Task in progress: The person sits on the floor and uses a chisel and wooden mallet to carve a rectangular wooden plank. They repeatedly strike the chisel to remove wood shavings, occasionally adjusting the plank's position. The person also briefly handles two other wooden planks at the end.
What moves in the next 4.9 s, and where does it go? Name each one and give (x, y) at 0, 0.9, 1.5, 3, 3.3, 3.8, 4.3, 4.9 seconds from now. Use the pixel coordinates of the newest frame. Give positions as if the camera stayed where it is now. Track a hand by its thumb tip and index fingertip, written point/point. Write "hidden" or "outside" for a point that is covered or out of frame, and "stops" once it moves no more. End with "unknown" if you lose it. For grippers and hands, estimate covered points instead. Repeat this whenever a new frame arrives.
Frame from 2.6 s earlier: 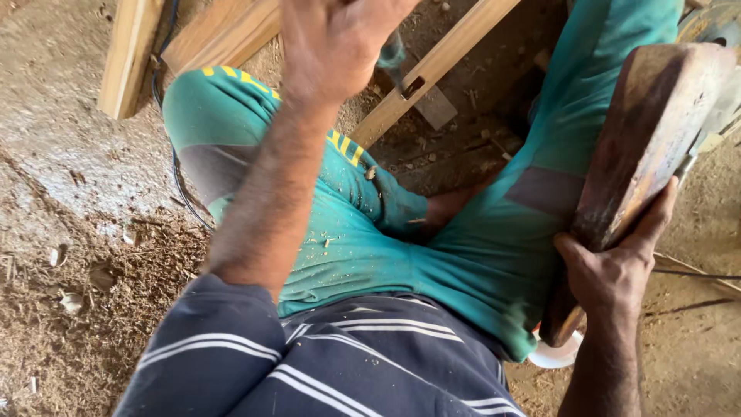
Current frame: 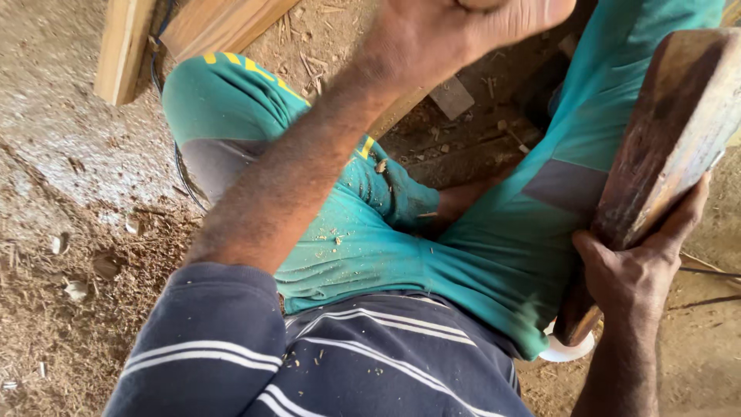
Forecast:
dark wooden mallet: (660, 156) (474, 246) (462, 219) stops
chisel with round wooden handle: hidden (437, 211) (565, 174) (608, 159) (616, 149) (625, 155) (634, 151) (632, 155)
pale plank with mortise hole: (399, 109) (399, 109) (399, 109) outside outside outside stops
thick light wooden plank: (125, 46) (125, 46) (125, 46) (125, 46) (125, 46) (125, 46) (125, 46) outside
right hand: (584, 238)/(705, 185) (447, 248)/(468, 207) (555, 217)/(584, 223) (575, 191)/(597, 205) (580, 173)/(602, 183) (593, 185)/(605, 194) (593, 178)/(607, 186) (598, 186)/(621, 195)

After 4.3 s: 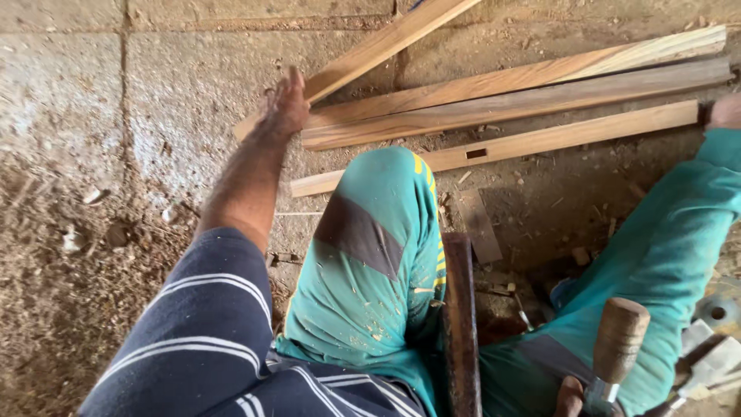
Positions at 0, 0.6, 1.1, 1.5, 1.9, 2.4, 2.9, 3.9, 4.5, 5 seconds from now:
chisel with round wooden handle: (614, 365) (611, 367) (600, 362) (597, 364) (557, 307) (550, 203) (552, 256) stops
thick light wooden plank: (370, 52) (376, 88) (499, 150) (520, 157) stops
orange-brown plank with pale end: (509, 79) (509, 79) (509, 79) (509, 79) (508, 81) (561, 140) (494, 221) outside outside (529, 378)
grey-brown grained plank: (515, 105) (515, 105) (515, 105) (515, 105) (544, 95) (688, 195) (516, 276) outside outside (492, 353)
green pencil: hidden hidden hidden hidden hidden hidden (583, 394) outside outside outside
left hand: (310, 89)/(293, 51) (321, 126)/(311, 107) (350, 180)/(344, 160) (382, 141)/(374, 84) (369, 117)/(375, 79) (351, 126)/(361, 158) (285, 175)/(310, 178) (309, 294)/(342, 214) (340, 278)/(400, 240) (422, 294)/(429, 233)
right hand: (574, 372)/(584, 386) (577, 381)/(595, 399) (568, 381)/(589, 396) (565, 383)/(582, 403) (541, 367)/(564, 353) (511, 248)/(525, 230) outside outside (533, 405)/(604, 390) (519, 386)/(557, 375)

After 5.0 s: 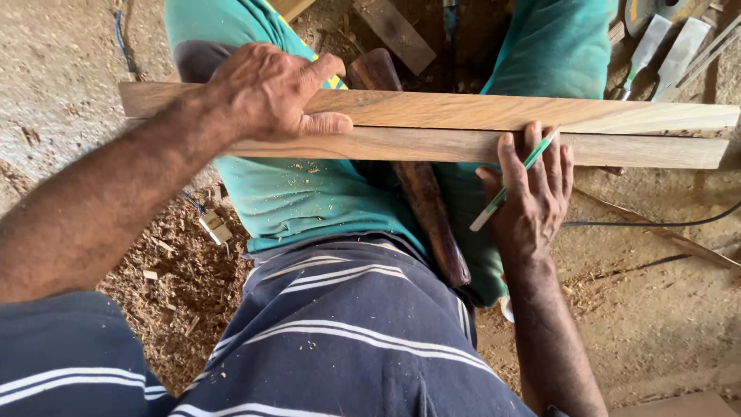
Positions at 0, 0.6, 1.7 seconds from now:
orange-brown plank with pale end: (428, 110) (430, 95) (438, 103)
grey-brown grained plank: (428, 145) (432, 163) (436, 151)
green pencil: (515, 180) (522, 194) (523, 184)
left hand: (346, 131)/(331, 70) (336, 101)/(316, 79) (326, 106)/(313, 87)
right hand: (474, 169)/(503, 140) (494, 178)/(507, 160) (490, 171)/(510, 151)

